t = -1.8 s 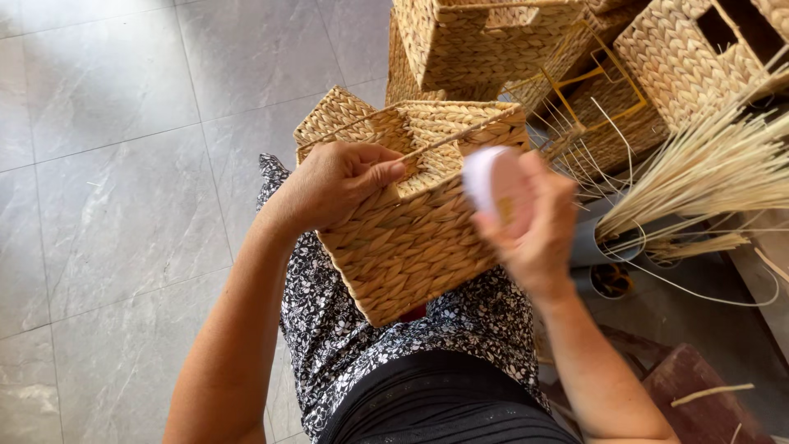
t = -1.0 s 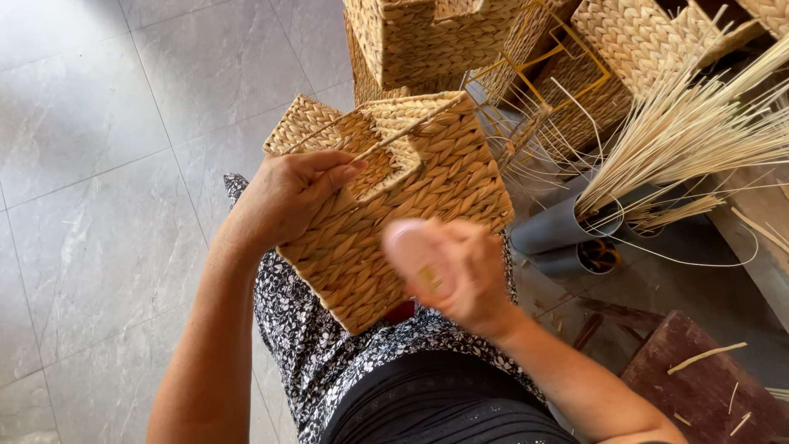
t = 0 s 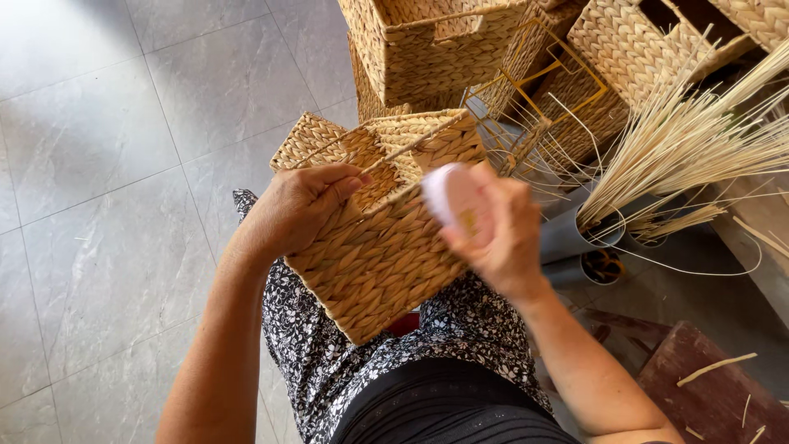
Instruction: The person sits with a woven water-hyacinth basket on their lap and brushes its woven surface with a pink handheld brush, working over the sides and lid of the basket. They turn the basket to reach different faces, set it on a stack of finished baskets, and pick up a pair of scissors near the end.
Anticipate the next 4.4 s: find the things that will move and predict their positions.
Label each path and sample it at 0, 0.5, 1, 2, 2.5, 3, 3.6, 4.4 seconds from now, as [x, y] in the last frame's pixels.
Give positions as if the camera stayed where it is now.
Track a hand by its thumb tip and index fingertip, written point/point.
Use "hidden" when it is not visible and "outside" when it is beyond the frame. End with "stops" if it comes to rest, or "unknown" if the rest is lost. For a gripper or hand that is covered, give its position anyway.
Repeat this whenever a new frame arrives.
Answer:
woven rectangular water-hyacinth basket: [388, 224] [393, 214] [392, 221] [420, 205] [421, 202] [418, 204] [413, 206] [406, 209]
pink oval handheld brush: [459, 205] [373, 253] [481, 164] [466, 189] [424, 245] [447, 243] [533, 201] [469, 204]
left hand: [355, 181]/[365, 179] [354, 170]/[367, 169] [350, 158]/[367, 161] [390, 159]/[392, 158] [386, 157]/[380, 160] [377, 155]/[379, 149] [381, 159]/[372, 170] [376, 165]/[387, 181]
right hand: [435, 232]/[478, 171] [364, 276]/[391, 207] [451, 191]/[511, 133] [445, 215]/[491, 155] [413, 272]/[427, 213] [431, 274]/[465, 211] [505, 227]/[552, 175] [452, 223]/[492, 166]

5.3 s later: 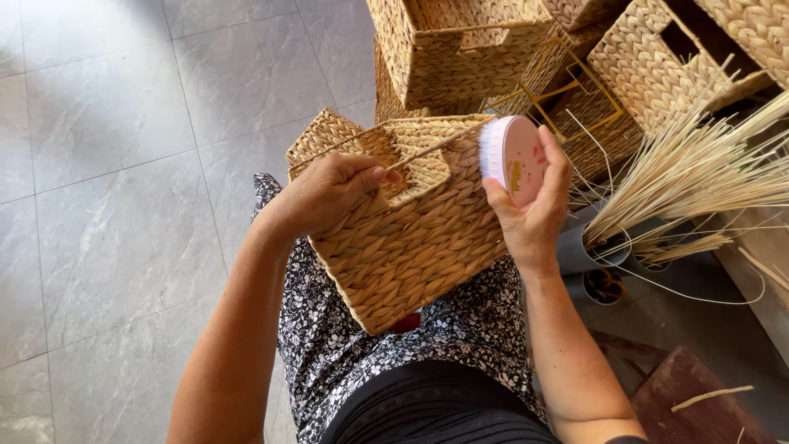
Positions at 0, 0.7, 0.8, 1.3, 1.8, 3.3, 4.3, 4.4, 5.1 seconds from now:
woven rectangular water-hyacinth basket: [407, 222] [410, 220] [410, 220] [406, 224] [404, 222] [406, 222] [412, 204] stops
pink oval handheld brush: [513, 160] [381, 245] [449, 203] [405, 269] [521, 216] [378, 300] [349, 297] [384, 271] [453, 229]
left hand: [385, 172]/[395, 180] [374, 161]/[383, 178] [386, 171]/[399, 179] [377, 182]/[382, 175] [379, 183]/[385, 181] [369, 176]/[374, 169] [379, 158]/[372, 155] [378, 156]/[367, 159] [317, 146]/[334, 148]
right hand: [487, 181]/[545, 138] [368, 273]/[394, 208] [431, 227]/[474, 172] [390, 291]/[422, 238] [493, 236]/[546, 195] [376, 331]/[392, 269] [346, 324]/[349, 260] [371, 291]/[390, 234] [435, 254]/[474, 201]

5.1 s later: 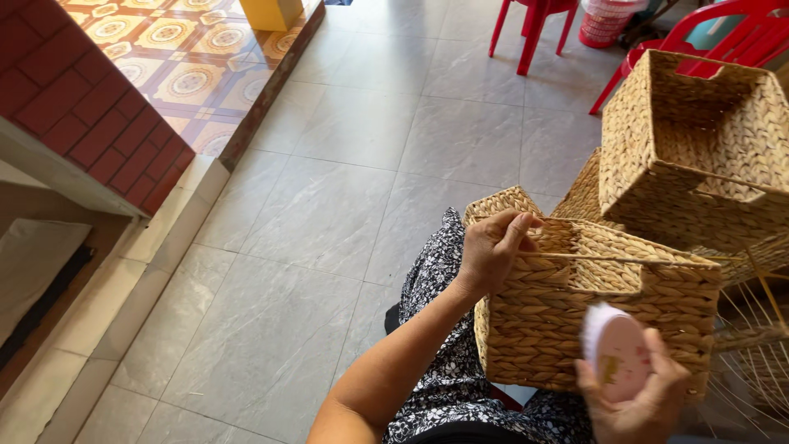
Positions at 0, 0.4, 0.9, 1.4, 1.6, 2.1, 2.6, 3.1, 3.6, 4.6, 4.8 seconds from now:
woven rectangular water-hyacinth basket: [592, 308] [594, 309] [607, 312] [598, 308] [602, 312] [594, 312] [602, 317] [596, 315] [587, 318] [518, 320] [520, 315]
pink oval handheld brush: [615, 352] [510, 342] [677, 361] [540, 350] [692, 361] [497, 365] [725, 362] [513, 341] [724, 368] [631, 397] [642, 395]
left hand: [528, 217]/[538, 224] [536, 218]/[541, 229] [543, 224]/[549, 233] [532, 219]/[539, 229] [540, 225]/[547, 234] [528, 220]/[538, 228] [540, 228]/[546, 237] [523, 224]/[532, 234] [543, 231]/[537, 239] [577, 279]/[558, 273] [549, 264]/[540, 265]
right hand: [581, 364]/[655, 338] [489, 365]/[529, 316] [639, 368]/[724, 358] [515, 370]/[566, 323] [657, 367]/[745, 357] [478, 390]/[521, 335] [684, 363]/[775, 351] [490, 361]/[538, 311] [683, 370]/[780, 366] [648, 402]/[653, 382] [658, 398]/[664, 381]

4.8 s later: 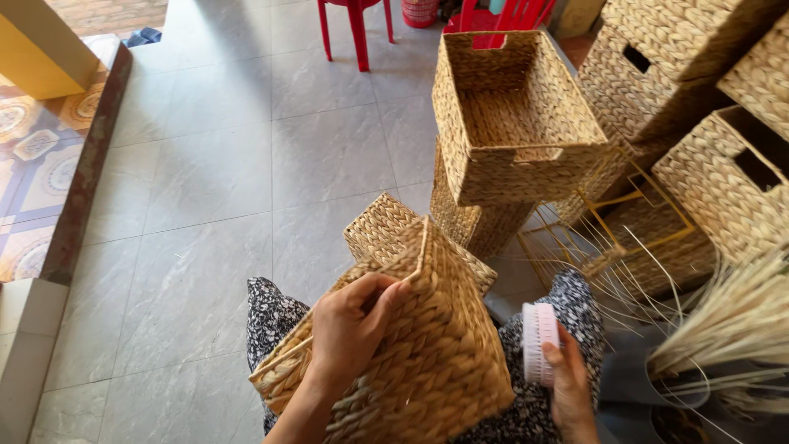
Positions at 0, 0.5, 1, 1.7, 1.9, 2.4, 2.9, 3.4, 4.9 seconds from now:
woven rectangular water-hyacinth basket: [392, 348] [461, 335] [451, 320] [454, 313] [454, 317] [455, 320] [455, 312] stops
pink oval handheld brush: [540, 344] [640, 317] [603, 317] [339, 324] [402, 303] [581, 273] [353, 310] [580, 281] [438, 349]
left hand: [401, 285]/[397, 286] [338, 281]/[336, 297] [341, 239]/[347, 259] [357, 249]/[369, 262] [358, 255]/[370, 265] [363, 256]/[374, 266] [357, 247]/[370, 257] [365, 252]/[378, 262] [351, 250]/[366, 260]
right hand: [550, 344]/[553, 322] [673, 318]/[647, 289] [617, 323]/[610, 293] [336, 353]/[344, 293] [390, 326]/[406, 272] [559, 274]/[605, 247] [345, 337]/[356, 282] [556, 286]/[607, 261] [427, 375]/[450, 323]

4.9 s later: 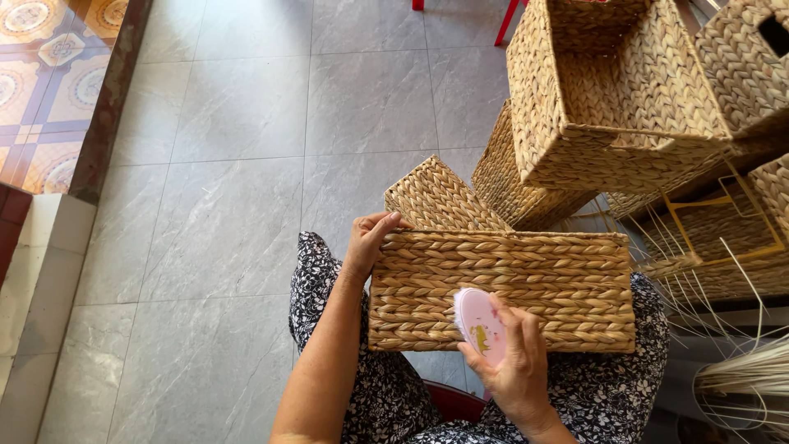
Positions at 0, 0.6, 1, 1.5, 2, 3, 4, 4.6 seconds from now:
pink oval handheld brush: [480, 326] [585, 314] [416, 317] [520, 301] [422, 296] [435, 271] [429, 267] [618, 258]
left hand: [400, 210]/[412, 222] [408, 213]/[420, 224] [407, 205]/[419, 219] [410, 214]/[422, 224] stops
right hand: [463, 349]/[498, 302] [560, 325]/[615, 296] [401, 340]/[427, 282] [503, 318]/[543, 277] [406, 317]/[436, 263] [416, 293]/[450, 242] [408, 287]/[445, 238] [593, 267]/[647, 241]

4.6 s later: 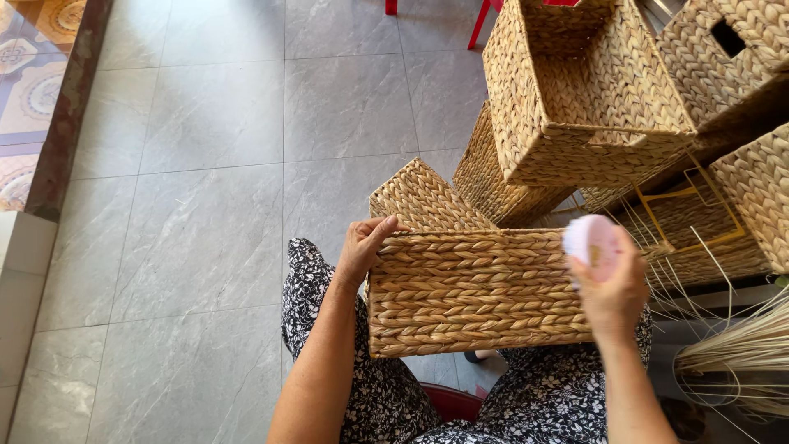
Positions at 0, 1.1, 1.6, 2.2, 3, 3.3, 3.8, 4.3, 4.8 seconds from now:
pink oval handheld brush: [592, 248] [572, 251] [391, 262] [535, 260] [582, 269] [546, 279] [587, 278] [499, 303] [608, 308]
left hand: [396, 216]/[408, 227] [392, 219]/[405, 229] [381, 206]/[402, 223] [387, 209]/[413, 227] [393, 216]/[408, 222] [389, 215]/[404, 219] [384, 215]/[397, 219] [376, 211]/[391, 214] [381, 212]/[395, 213]
right hand: [569, 258]/[617, 231] [544, 261]/[600, 232] [373, 289]/[401, 233] [511, 272]/[560, 239] [562, 280]/[608, 248] [521, 290]/[571, 259] [564, 286]/[611, 258] [478, 318]/[521, 278] [578, 322]/[632, 293]

